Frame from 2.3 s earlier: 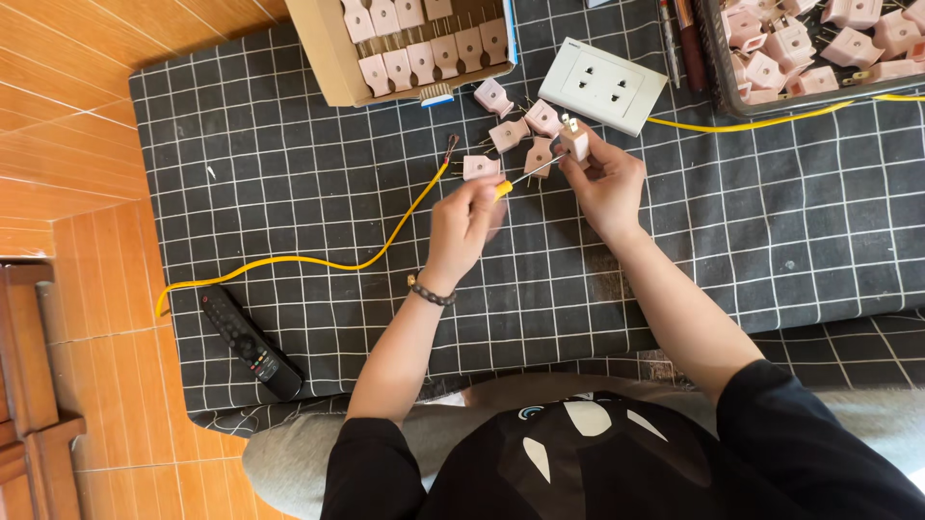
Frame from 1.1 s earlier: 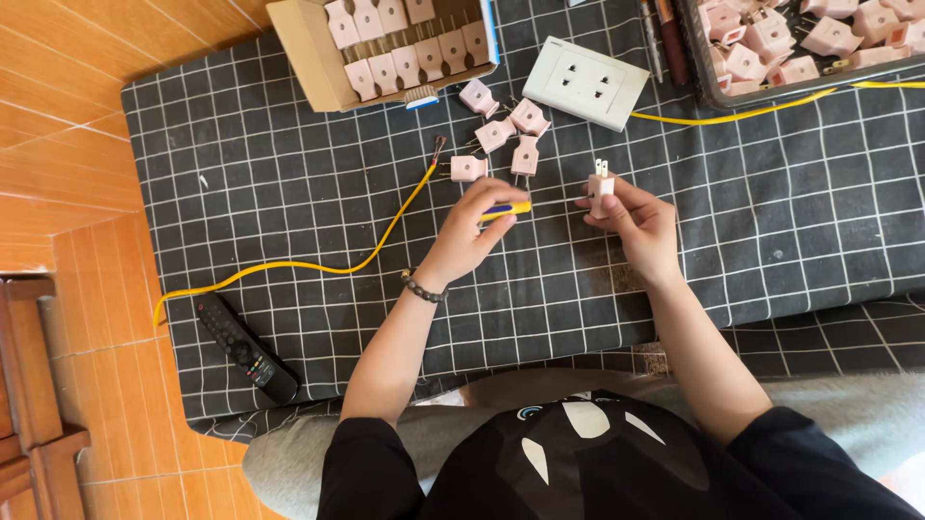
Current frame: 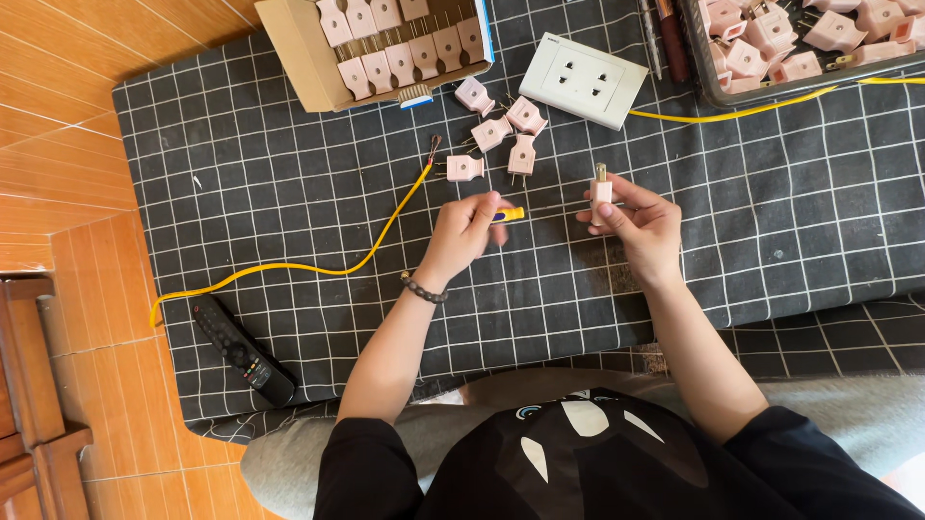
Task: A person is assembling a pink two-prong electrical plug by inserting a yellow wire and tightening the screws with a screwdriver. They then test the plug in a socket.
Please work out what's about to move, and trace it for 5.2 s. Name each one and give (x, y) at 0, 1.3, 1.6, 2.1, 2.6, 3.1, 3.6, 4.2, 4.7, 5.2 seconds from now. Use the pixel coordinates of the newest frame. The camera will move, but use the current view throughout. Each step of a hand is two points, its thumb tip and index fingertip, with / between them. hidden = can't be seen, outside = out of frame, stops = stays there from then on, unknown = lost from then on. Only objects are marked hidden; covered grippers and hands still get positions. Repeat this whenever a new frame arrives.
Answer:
yellow and blue screwdriver: (520, 214) (519, 210) (515, 213) (507, 203) (502, 199) (498, 183) stops
pink plug body: (601, 201) (597, 201) (591, 200) (593, 195) (597, 199) (645, 167) (615, 179) (569, 218) (564, 229) (571, 240)
left hand: (495, 195)/(512, 210) (512, 209)/(518, 190) (489, 193)/(505, 203) (485, 189)/(494, 187) (479, 185)/(491, 190) (486, 184)/(484, 176) (497, 196)/(494, 183) (556, 248)/(549, 212) (560, 253)/(560, 217) (557, 261)/(558, 219)
right hand: (600, 205)/(605, 175) (596, 204)/(599, 177) (591, 208)/(596, 178) (585, 210)/(605, 174) (620, 194)/(609, 167) (647, 179)/(653, 156) (617, 194)/(622, 173) (569, 233)/(557, 208) (576, 230)/(545, 214) (582, 224)/(548, 215)

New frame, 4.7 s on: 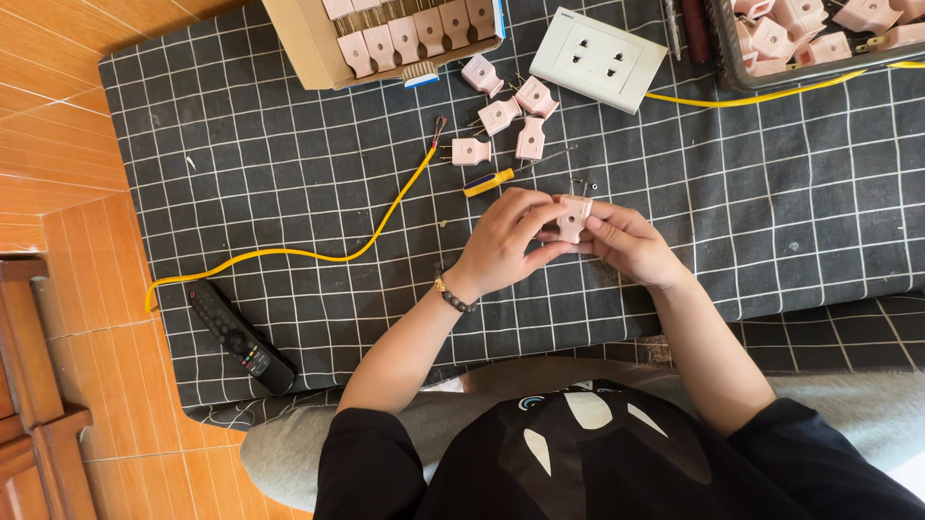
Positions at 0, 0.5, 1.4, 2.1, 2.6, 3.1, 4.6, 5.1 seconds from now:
yellow and blue screwdriver: (512, 173) (512, 173) (501, 164) (493, 167) (507, 186) (464, 153) (490, 166) (490, 168)
pink plug body: (575, 217) (582, 228) (624, 194) (635, 190) (624, 193) (582, 108) (564, 126) (563, 126)
pink plug cover: (569, 220) (566, 231) (554, 234) stops
left hand: (571, 242)/(572, 204) (567, 250)/(570, 206) (494, 199)/(500, 180) (468, 185)/(466, 162) (481, 193)/(498, 179) (465, 170)/(455, 151) (484, 177)/(482, 168) (485, 180)/(483, 171)
right hand: (588, 218)/(555, 201) (594, 212)/(558, 201) (623, 187)/(609, 166) (632, 179)/(615, 168) (621, 184)/(607, 170) (572, 106)/(560, 96) (553, 126)/(549, 112) (552, 126)/(550, 113)

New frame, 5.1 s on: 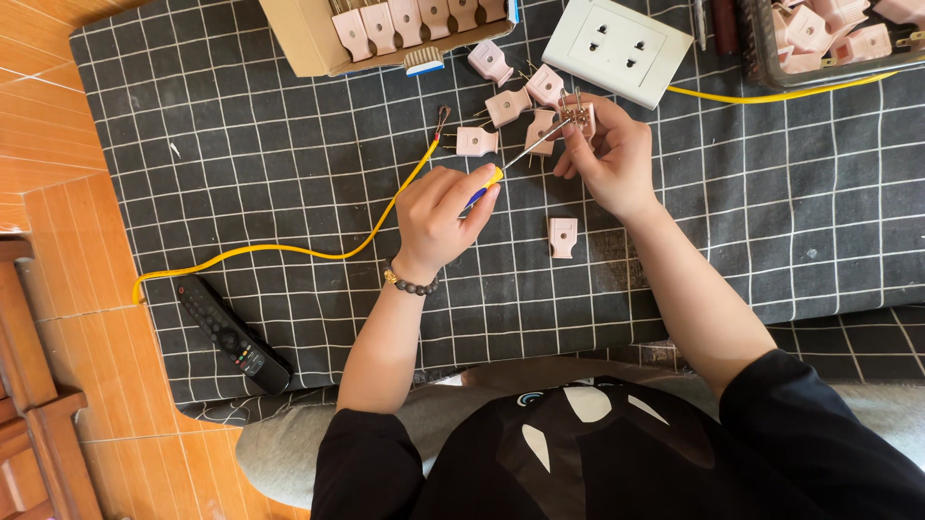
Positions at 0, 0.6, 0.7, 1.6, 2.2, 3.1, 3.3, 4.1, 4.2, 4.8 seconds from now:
yellow and blue screwdriver: (500, 172) (489, 165) (486, 170) (485, 171) (489, 165) (483, 172) (486, 179) (514, 214) (515, 226) (519, 234)
pink plug body: (578, 123) (576, 132) (570, 135) (571, 131) (574, 131) (572, 129) (586, 114) (601, 119) (602, 120) (592, 124)
brass plug prong: hidden hidden hidden (559, 123) (560, 116) (554, 115) (563, 109) (601, 84) (602, 84) (589, 105)
brass plug prong: hidden (564, 116) (556, 120) (524, 182) stops
left hand: (493, 181)/(492, 172) (481, 173)/(486, 160) (475, 174)/(480, 160) (466, 173)/(470, 161) (476, 177)/(483, 150) (468, 169)/(473, 152) (469, 170)/(478, 156) (512, 219)/(511, 203) (507, 216)/(510, 204) (430, 150)/(424, 141)
right hand: (567, 124)/(564, 108) (564, 134)/(566, 107) (556, 140)/(558, 111) (563, 137)/(561, 109) (566, 135)/(563, 109) (565, 139)/(563, 109) (576, 115)/(576, 88) (610, 96)/(589, 92) (610, 95)/(591, 90) (597, 98)/(592, 104)

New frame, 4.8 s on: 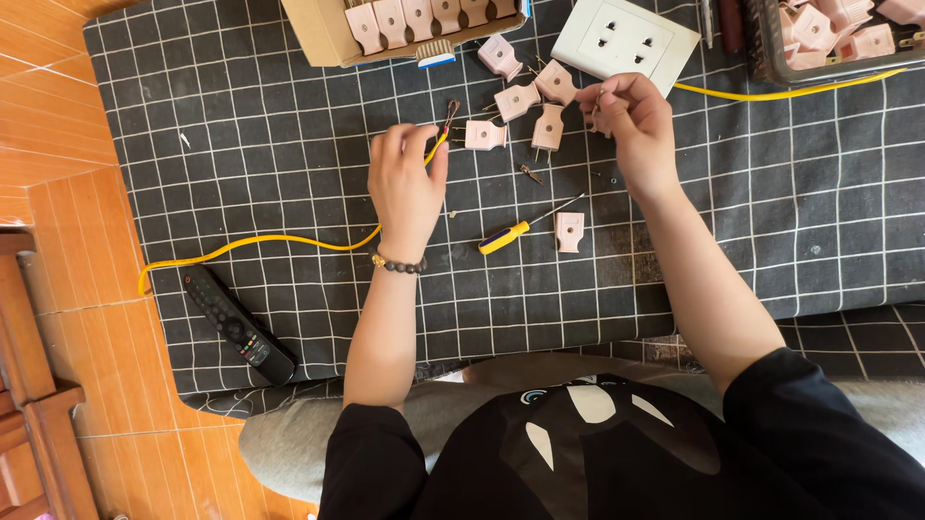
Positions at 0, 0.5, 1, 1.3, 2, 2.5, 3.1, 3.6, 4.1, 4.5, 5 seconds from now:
pink plug body: (601, 118) (585, 172) hidden hidden hidden hidden hidden hidden hidden hidden hidden
yellow wire: (309, 241) (320, 228) (330, 226) (333, 225) (332, 227) (332, 228) (333, 228) (335, 226) (335, 228) stops
brass plug prong: (598, 100) (582, 114) (553, 148) (549, 154) (546, 156) (544, 150) (533, 156) (529, 160) (532, 175) (531, 182) (538, 178)
left hand: (440, 143)/(435, 134) (490, 164)/(489, 159) (515, 180)/(519, 171) (512, 176)/(520, 165) (499, 171)/(524, 158) (499, 173)/(529, 160) (503, 170)/(523, 162) (510, 171)/(509, 161) (510, 166)/(510, 159) (490, 160)/(495, 156) (501, 169)/(500, 157)
right hand: (607, 93)/(602, 99) (587, 117)/(585, 113) (561, 142)/(557, 139) (551, 150)/(549, 149) (548, 151)/(548, 148) (548, 147)/(549, 146) (537, 157)/(540, 155) (533, 160)/(537, 158) (537, 166)/(538, 165) (535, 171)/(537, 174) (542, 168)/(542, 169)

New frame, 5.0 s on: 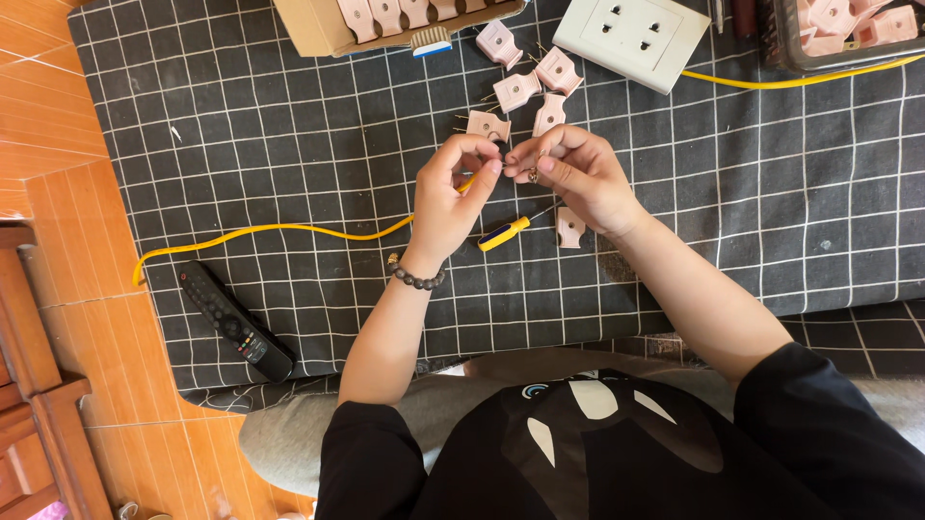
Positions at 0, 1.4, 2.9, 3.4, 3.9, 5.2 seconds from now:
brass plug prong: (535, 172) (520, 167) (521, 163) (516, 169) stops
right hand: (539, 162)/(539, 163) (526, 167)/(526, 153) (527, 160)/(526, 153) (520, 170)/(520, 158) (517, 179)/(519, 169) (519, 168)/(518, 154)

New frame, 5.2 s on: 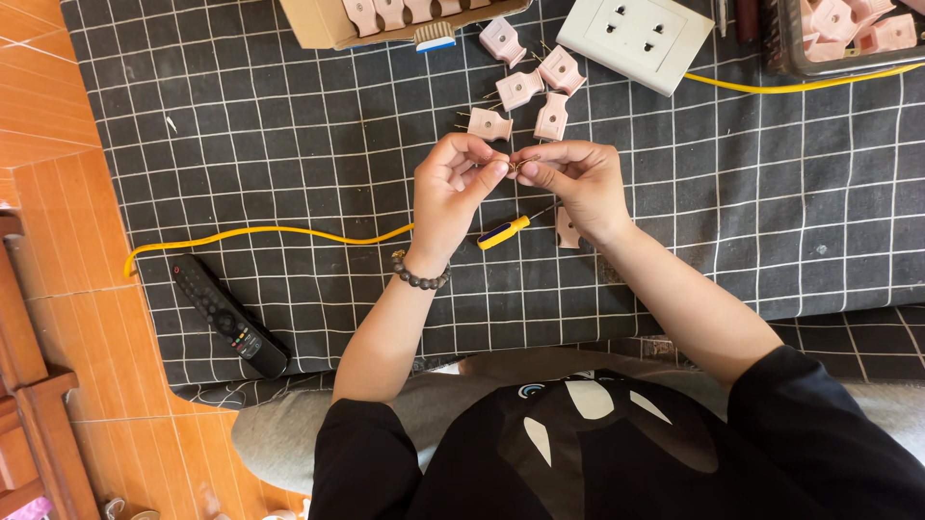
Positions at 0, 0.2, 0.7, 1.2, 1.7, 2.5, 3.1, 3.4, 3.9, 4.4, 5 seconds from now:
yellow and blue screwdriver: (526, 221) (526, 221) (526, 221) (526, 221) (526, 221) (526, 221) (526, 221) (525, 223) (493, 184) (469, 154) (470, 159)
yellow wire: (319, 234) (320, 235) (324, 234) (323, 233) (321, 238) (316, 237) (318, 237) (330, 215) (334, 204) (331, 210) (330, 213)
brass plug prong: (517, 166) (518, 164) (518, 163) (518, 170) (516, 173) (514, 172) (527, 170) (547, 140) (576, 116) (565, 130) (563, 135)
left hand: (503, 164)/(491, 153) (503, 166)/(493, 155) (507, 164)/(496, 159) (507, 167)/(494, 149) (504, 176)/(494, 152) (505, 176)/(495, 136) (504, 180)/(500, 128) (531, 204)/(519, 196) (459, 184)/(477, 178) (463, 163)/(459, 149) (461, 166)/(465, 156)
right hand: (521, 166)/(521, 152) (522, 163)/(521, 152) (520, 163)/(521, 151) (514, 174)/(519, 164) (516, 190)/(514, 189) (514, 173)/(517, 167) (525, 174)/(526, 168) (540, 138)/(541, 137) (570, 115)/(570, 110) (563, 122)/(563, 109) (560, 131)/(560, 117)

